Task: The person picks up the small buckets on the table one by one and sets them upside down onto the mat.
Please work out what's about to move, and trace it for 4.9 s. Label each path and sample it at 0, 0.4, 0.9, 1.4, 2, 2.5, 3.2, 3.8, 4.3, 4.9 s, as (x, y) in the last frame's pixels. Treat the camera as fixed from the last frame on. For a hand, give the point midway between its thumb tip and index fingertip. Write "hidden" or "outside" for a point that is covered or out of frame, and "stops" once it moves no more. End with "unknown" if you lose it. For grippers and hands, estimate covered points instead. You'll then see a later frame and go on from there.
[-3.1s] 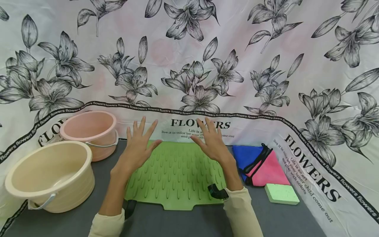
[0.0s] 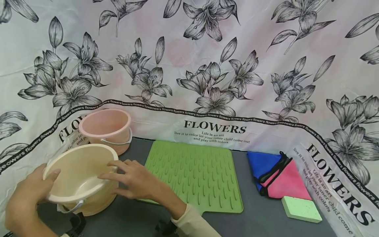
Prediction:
cream plastic bucket: (83, 179) (95, 171) (156, 135) (190, 133) (185, 128) (179, 120) (178, 118) (177, 118) (180, 126) (178, 132)
right hand: (109, 184) (122, 172) (180, 135) (221, 126) (221, 122) (212, 128) (205, 133) (202, 137) (213, 124) (199, 125)

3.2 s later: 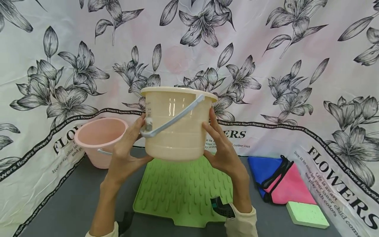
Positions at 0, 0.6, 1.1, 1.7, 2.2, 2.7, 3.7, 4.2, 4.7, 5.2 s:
cream plastic bucket: (177, 123) (176, 123) (179, 131) (177, 137) (173, 146) (170, 157) (167, 163) stops
left hand: (153, 136) (148, 141) (155, 139) (157, 133) (156, 141) (157, 152) (162, 154) (160, 154) (157, 152) (145, 144)
right hand: (205, 138) (202, 143) (213, 128) (199, 130) (190, 138) (186, 147) (180, 153) (175, 150) stops

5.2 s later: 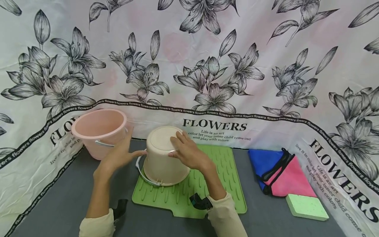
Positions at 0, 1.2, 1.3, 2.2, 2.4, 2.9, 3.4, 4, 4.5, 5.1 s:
pink plastic bucket: (101, 133) (101, 134) (101, 134) (90, 156) (90, 156) (93, 161) (97, 163) (100, 160) (93, 139) (135, 139)
left hand: (143, 136) (103, 136) (106, 137) (89, 166) (88, 173) (87, 180) (91, 177) (87, 170) (78, 157) (103, 151)

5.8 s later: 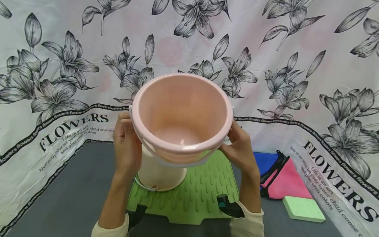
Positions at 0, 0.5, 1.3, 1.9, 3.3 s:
pink plastic bucket: (182, 120) (191, 114) (215, 105) (220, 122) hidden
left hand: (137, 119) (159, 111) (180, 118) (191, 123) unknown
right hand: (217, 127) (231, 117) (252, 112) (241, 135) unknown

